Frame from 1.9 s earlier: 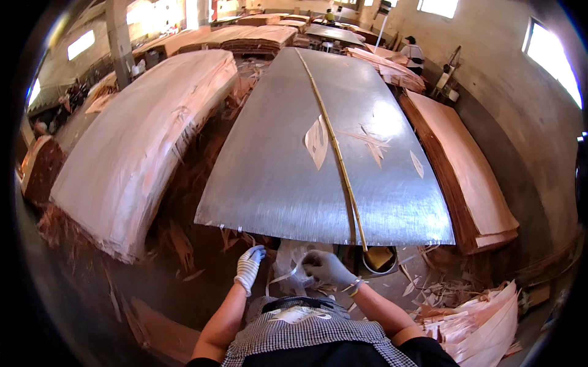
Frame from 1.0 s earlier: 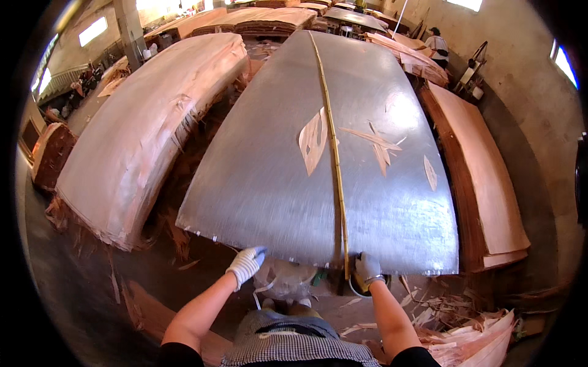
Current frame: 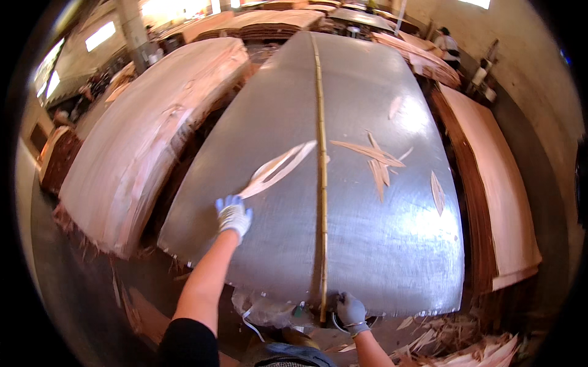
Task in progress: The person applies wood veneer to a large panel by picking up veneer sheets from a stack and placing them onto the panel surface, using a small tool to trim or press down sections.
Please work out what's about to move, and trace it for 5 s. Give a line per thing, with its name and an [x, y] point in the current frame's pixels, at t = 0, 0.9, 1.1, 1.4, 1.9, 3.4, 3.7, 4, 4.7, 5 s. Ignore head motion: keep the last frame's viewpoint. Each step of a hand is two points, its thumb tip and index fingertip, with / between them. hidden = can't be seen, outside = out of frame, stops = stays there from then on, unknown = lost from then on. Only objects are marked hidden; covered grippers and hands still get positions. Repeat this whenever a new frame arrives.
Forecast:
long bamboo pole: [322, 165] [238, 160] [192, 169] [131, 141] [71, 194] [77, 164] [71, 164] [69, 164] hidden hidden
large pale veneer sheet: [142, 128] [142, 128] [142, 128] [142, 128] [142, 128] [142, 128] [82, 162] [67, 164] [73, 157] [69, 163]
left hand: [250, 212]/[240, 200] outside [164, 365]/[160, 362] [132, 332]/[130, 328] [83, 281]/[84, 278] [70, 216]/[73, 216] [67, 210]/[68, 201] [65, 195]/[70, 195] [71, 198]/[72, 199] [70, 201]/[73, 203]
right hand: [339, 301]/[342, 297] [224, 248]/[230, 253] [181, 253]/[184, 249] [135, 232]/[136, 228] [81, 274]/[84, 275] [107, 239]/[108, 241] [85, 226]/[87, 227] [66, 210]/[69, 211] [76, 224]/[77, 223] [69, 209]/[70, 212]

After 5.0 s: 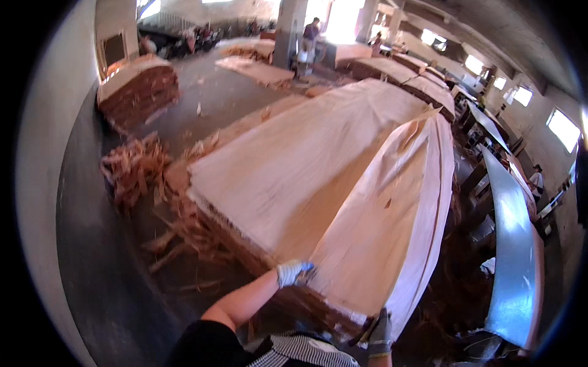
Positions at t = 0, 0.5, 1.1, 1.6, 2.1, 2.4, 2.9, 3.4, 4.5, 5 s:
large pale veneer sheet: [340, 188] [336, 199] [387, 213] [452, 259] [491, 267] [507, 275] [515, 285] [511, 284] [497, 292] [503, 281]
small black knife: hidden [389, 348] outside hidden hidden hidden hidden hidden hidden hidden
left hand: [307, 264]/[312, 268] [247, 235]/[279, 238] [344, 289]/[346, 282] [477, 333]/[473, 324] [517, 318]/[514, 313] [525, 314]/[523, 313] [520, 319]/[518, 318] [496, 334]/[493, 334] [495, 331]/[491, 332] [491, 335]/[488, 336]
right hand: [382, 310]/[377, 312] [413, 319]/[408, 325] [443, 364]/[443, 363] outside outside outside unknown

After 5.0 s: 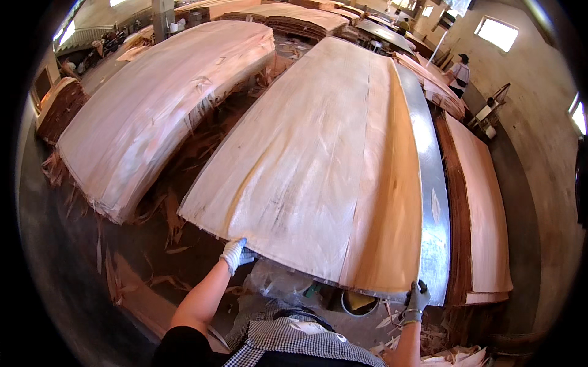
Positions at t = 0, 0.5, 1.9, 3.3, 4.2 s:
long bamboo pole: hidden [401, 302] [447, 244] [375, 172] [372, 175]
large pale veneer sheet: [322, 156] [322, 157] [347, 163] [332, 175] [358, 175]
left hand: [245, 238]/[249, 240] [240, 227]/[242, 234] [252, 234]/[251, 235] [267, 243]/[266, 243] [307, 285]/[306, 295]
right hand: [416, 283]/[419, 282] [382, 343]/[386, 341] [409, 362]/[410, 363] [360, 289]/[360, 291] [315, 366]/outside

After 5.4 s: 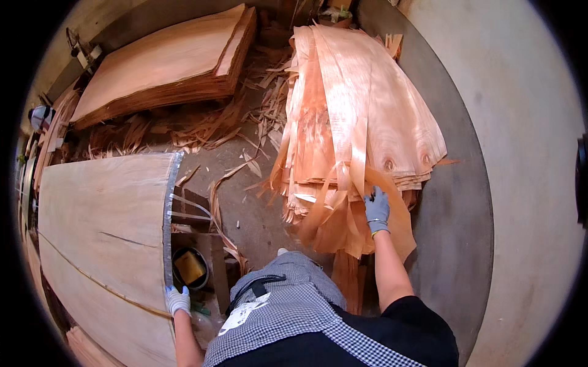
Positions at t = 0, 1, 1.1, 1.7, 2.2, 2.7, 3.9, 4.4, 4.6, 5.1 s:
long torn pinkish veneer strip: [354, 183] [276, 136] [253, 130] [183, 62] [155, 62] [103, 97] [102, 216] [136, 214] [130, 211] [143, 197]
small black knife: hidden [311, 150] [292, 133] [201, 44] [176, 29] [165, 58] hidden hidden hidden hidden
left hand: [185, 288]/[169, 285] [187, 286]/[173, 286] [188, 287]/[174, 286] [146, 247]/[145, 250] [119, 92]/[119, 84] [73, 87]/[73, 83] [108, 190]/[110, 201] [158, 211]/[161, 216] [152, 215]/[156, 220] [151, 210]/[156, 213]
right hand: [366, 199]/[378, 188] [289, 124]/[295, 124] [276, 96]/[281, 98] [185, 12]/[191, 12] [163, 11]/[166, 13] [150, 57]/[149, 61] [61, 163]/[58, 166] [75, 172]/[76, 176] [78, 200]/[75, 208] [81, 203]/[81, 205]

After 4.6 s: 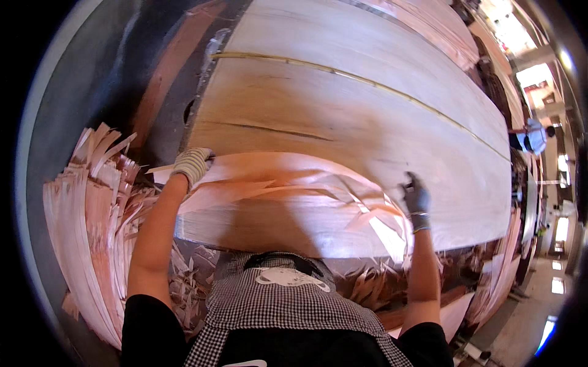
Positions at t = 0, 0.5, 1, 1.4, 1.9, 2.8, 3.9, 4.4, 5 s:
long torn pinkish veneer strip: [289, 179] [281, 204] [290, 176] [282, 166] [293, 168] [293, 168] [293, 168] [299, 165] [295, 178]
small black knife: hidden hidden hidden [313, 140] [232, 139] [269, 125] [395, 152] [398, 155] [379, 200]
left hand: [210, 162]/[211, 158] [198, 166]/[197, 164] [242, 120]/[239, 115] [211, 128]/[211, 119] [209, 131]/[204, 113] [262, 148]/[261, 137] [257, 144]/[257, 133] [257, 143]/[256, 130] [247, 174]/[243, 148]
right hand: [406, 189]/[412, 175] [393, 183]/[394, 181] [384, 142]/[384, 138] [306, 145]/[310, 146] [239, 142]/[241, 139] [276, 128]/[281, 126] [389, 157]/[393, 154] [392, 162]/[395, 161] [379, 206]/[382, 203]

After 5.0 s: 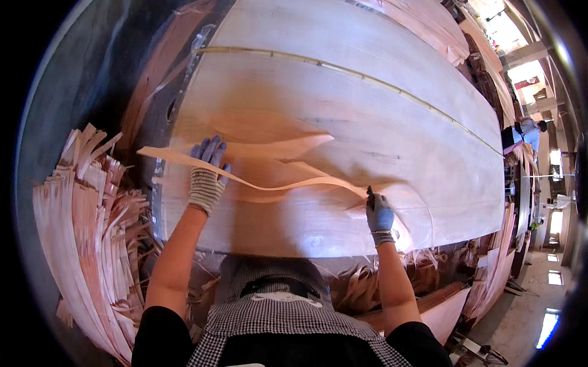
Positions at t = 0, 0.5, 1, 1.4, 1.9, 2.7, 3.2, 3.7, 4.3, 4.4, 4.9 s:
long torn pinkish veneer strip: [280, 174] [332, 196] [348, 198] [343, 189] [342, 188] [342, 188] [342, 188] [365, 185] [447, 215] [451, 222] [444, 288]
small black knife: [370, 195] [439, 180] [447, 139] [340, 202] [295, 189] [377, 198] [348, 194] [393, 182] [449, 226] [451, 232] hidden
left hand: [229, 171]/[224, 143] [282, 215]/[282, 207] [319, 190]/[313, 176] [302, 190]/[301, 179] [291, 195]/[287, 178] [325, 209]/[326, 198] [325, 207]/[325, 200] [322, 208]/[322, 198] [325, 201]/[317, 195] [329, 196]/[321, 190] [333, 196]/[324, 190]
right hand: [371, 201]/[373, 198] [439, 186]/[441, 184] [439, 145]/[436, 144] [347, 208]/[345, 201] [304, 195]/[306, 190] [382, 201]/[381, 198] [351, 198]/[351, 191] [388, 191]/[397, 175] [441, 219]/[451, 216] [447, 224]/[455, 223] [439, 293]/[442, 292]

